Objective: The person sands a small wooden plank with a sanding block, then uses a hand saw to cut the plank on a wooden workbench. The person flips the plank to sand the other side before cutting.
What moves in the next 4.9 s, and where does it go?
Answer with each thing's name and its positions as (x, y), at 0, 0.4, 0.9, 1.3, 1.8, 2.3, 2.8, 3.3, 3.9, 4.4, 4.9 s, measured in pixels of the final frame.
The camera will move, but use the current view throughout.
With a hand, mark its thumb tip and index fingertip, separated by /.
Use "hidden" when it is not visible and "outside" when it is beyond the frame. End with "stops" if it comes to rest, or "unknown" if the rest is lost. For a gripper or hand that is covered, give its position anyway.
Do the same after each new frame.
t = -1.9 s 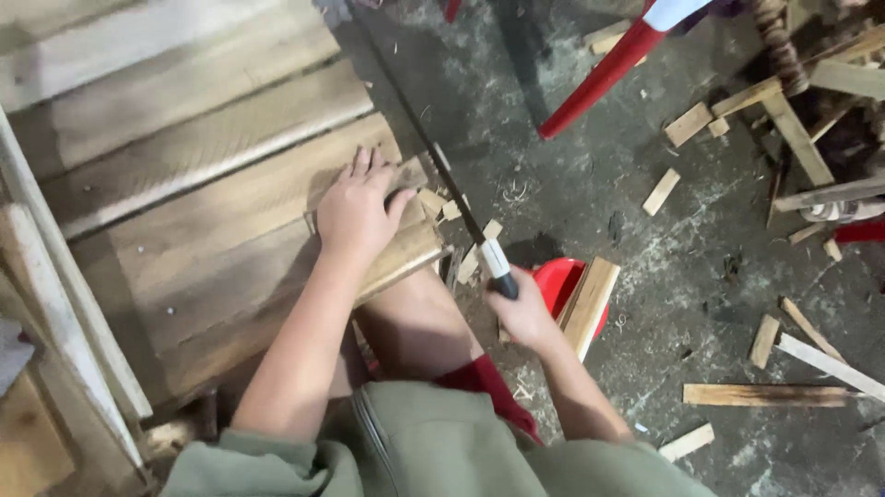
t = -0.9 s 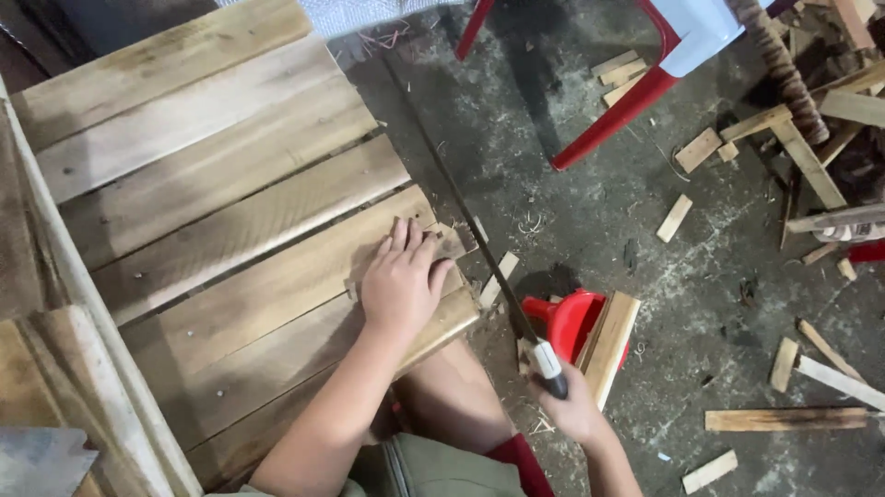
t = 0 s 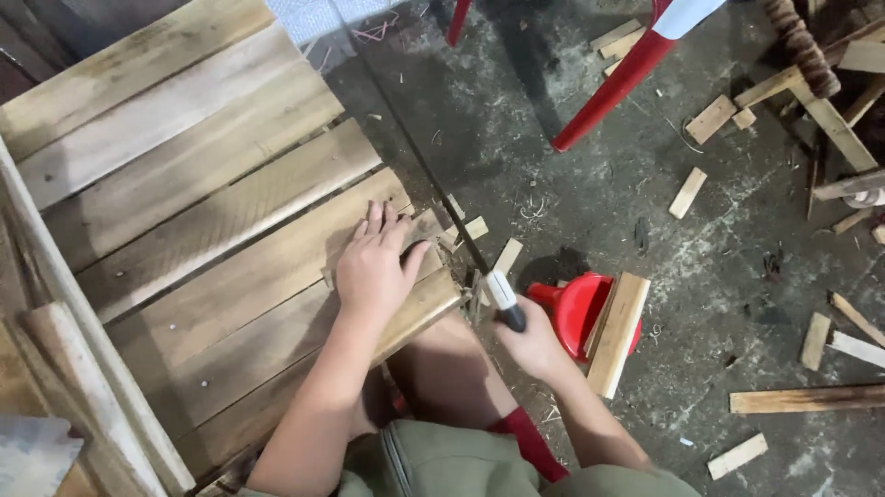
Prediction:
hand saw with black and white handle: (442, 200) (448, 206) (450, 220) (494, 279) (469, 256) (457, 230) (448, 211) (462, 240) (448, 242) (451, 223) (447, 226)
left hand: (427, 242)/(405, 218) (428, 243)/(405, 221) (426, 243)/(402, 223) (418, 239)/(397, 219) (420, 242)/(397, 227) (425, 241)/(399, 220) (424, 240)/(398, 222) (418, 241)/(393, 221) stops
right hand: (494, 330)/(492, 320) (491, 340)/(485, 326) (494, 358)/(492, 343) (551, 415)/(547, 392) (519, 392)/(518, 384) (500, 364)/(496, 346) (492, 341)/(493, 331) (509, 368)/(511, 350) (494, 368)/(492, 355) (504, 356)/(501, 343) (499, 362)/(498, 349)

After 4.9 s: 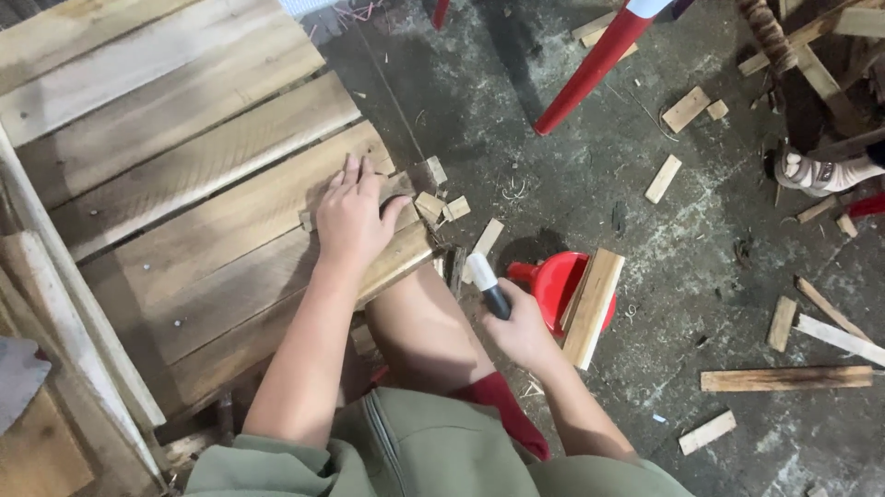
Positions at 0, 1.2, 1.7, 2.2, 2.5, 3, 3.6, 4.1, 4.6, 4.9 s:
hand saw with black and white handle: (434, 182) (467, 234) (453, 218) (454, 214) (459, 213) (423, 171) (464, 222) (481, 253) (485, 273) (437, 194)
left hand: (406, 201)/(377, 178) (398, 193)/(370, 173) (398, 194)/(357, 162) (388, 189)/(360, 170) (395, 192)/(366, 170) (399, 193)/(363, 165) (396, 196)/(372, 176) (402, 204)/(378, 184) (394, 202)/(373, 177) (403, 201)/(378, 177)
right hand: (483, 316)/(481, 304) (514, 358)/(514, 344) (497, 349)/(500, 328) (502, 336)/(505, 325) (508, 338)/(514, 328) (469, 292)/(469, 283) (509, 344)/(511, 333) (530, 379)/(529, 363) (542, 379)/(534, 362) (491, 319)/(488, 307)

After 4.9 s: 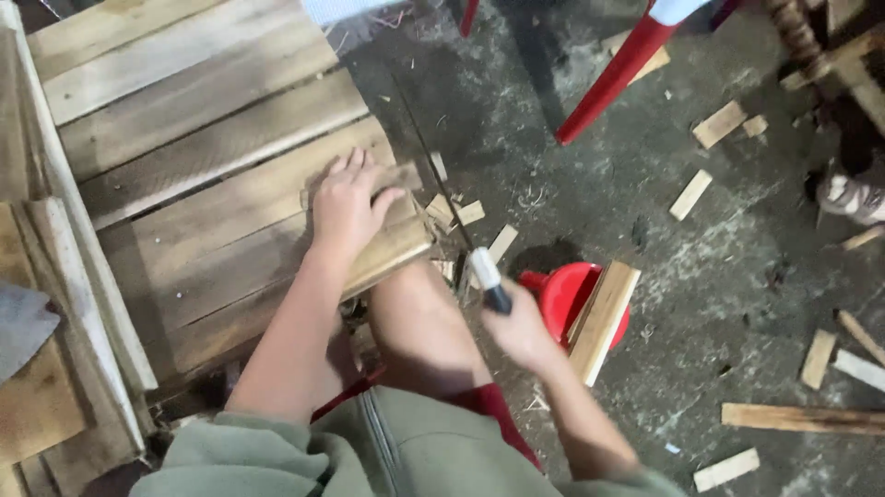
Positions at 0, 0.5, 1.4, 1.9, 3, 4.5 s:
hand saw with black and white handle: (440, 185) (449, 177) (458, 180) (439, 180) (447, 193) (445, 165)
right hand: (487, 310)/(485, 299) (468, 305)/(471, 300) (484, 304)/(474, 286) (459, 307)/(461, 296) (475, 324)/(476, 308) (470, 294)/(471, 286)

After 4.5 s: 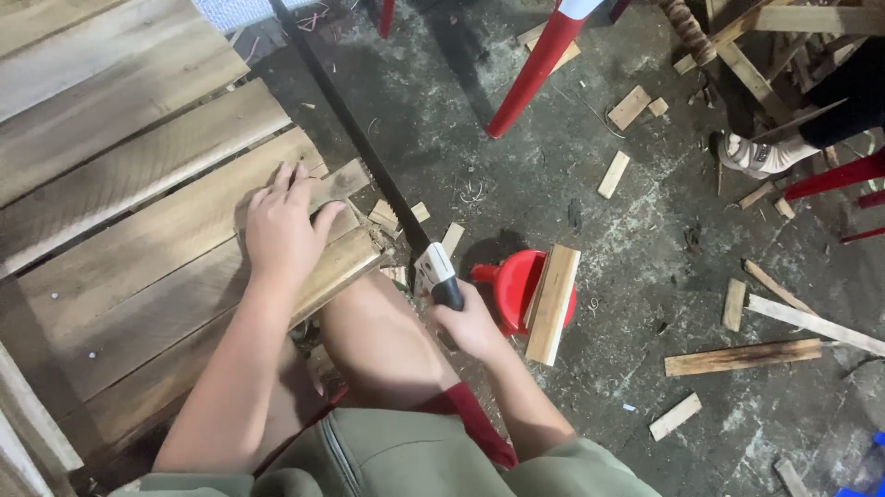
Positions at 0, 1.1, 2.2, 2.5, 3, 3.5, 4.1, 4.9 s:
hand saw with black and white handle: (382, 179) (399, 227) (373, 175) (370, 179) (372, 174) (374, 168) (359, 150) (370, 158)
right hand: (423, 312)/(423, 303) (450, 359)/(445, 339) (427, 298)/(424, 279) (430, 302)/(428, 278) (422, 300)/(421, 286) (418, 290)/(415, 277) (404, 273)/(403, 258) (409, 267)/(407, 257)

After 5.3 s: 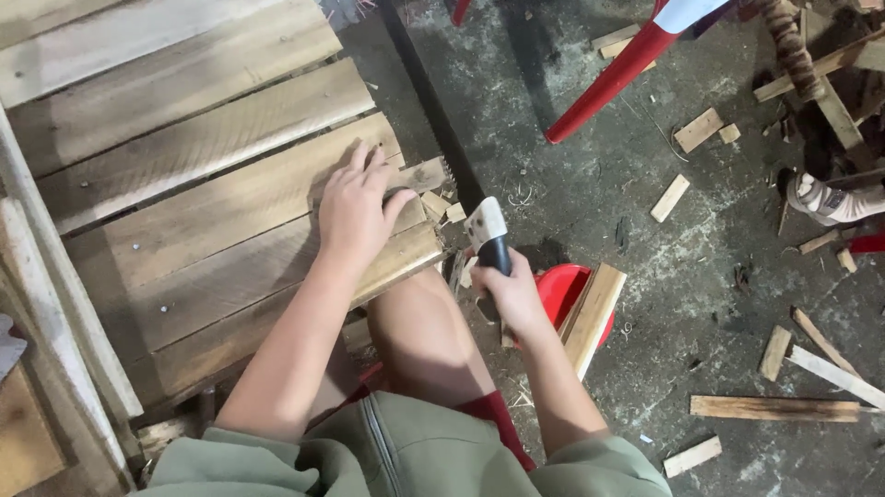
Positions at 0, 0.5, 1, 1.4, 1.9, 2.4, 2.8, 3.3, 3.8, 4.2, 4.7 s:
hand saw with black and white handle: (451, 153) (446, 158) (452, 163) (440, 167) (459, 192) (465, 228) (470, 222) (448, 164) (442, 170) (448, 175) (463, 210)
left hand: (416, 195)/(393, 171) (417, 196)/(393, 173) (418, 195)/(393, 173) (416, 195)/(391, 173) (416, 192)/(389, 172) (409, 191)/(386, 173) (410, 193)/(386, 167) (419, 191)/(388, 166) (427, 188)/(390, 134) (428, 188)/(381, 133) (430, 184)/(381, 136)
right hand: (471, 272)/(467, 257) (463, 282)/(465, 261) (465, 290)/(467, 265) (457, 297)/(468, 265) (470, 328)/(472, 307) (488, 361)/(487, 322) (494, 352)/(496, 330) (475, 302)/(471, 279) (482, 306)/(476, 273) (493, 315)/(486, 284) (514, 346)/(506, 314)

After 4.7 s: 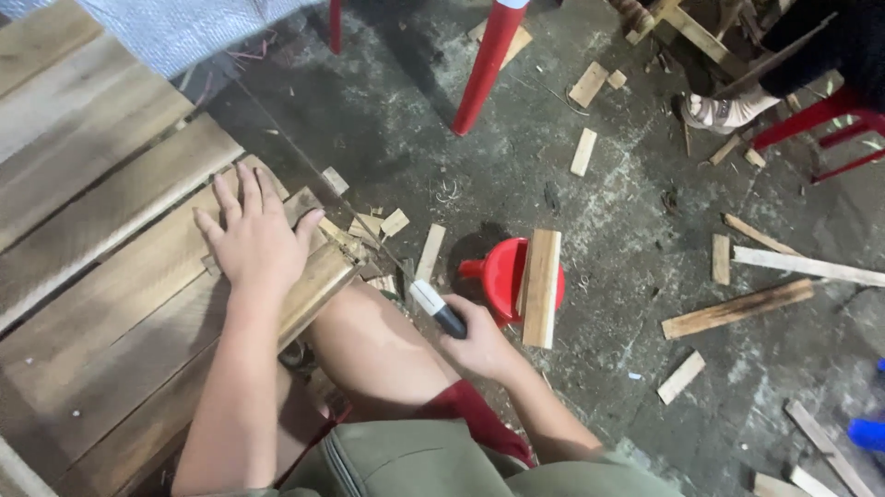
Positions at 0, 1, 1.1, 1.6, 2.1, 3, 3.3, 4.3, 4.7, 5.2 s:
hand saw with black and white handle: (359, 224) (340, 194) (332, 182) (321, 174) (321, 175) (320, 177) (325, 179) (327, 183) stops
right hand: (442, 340)/(430, 312) (419, 313)/(408, 289) (408, 299)/(399, 276) (393, 289)/(387, 262) (394, 293)/(390, 265) (401, 294)/(394, 275) (395, 297)/(389, 271) (405, 299)/(405, 287) stops

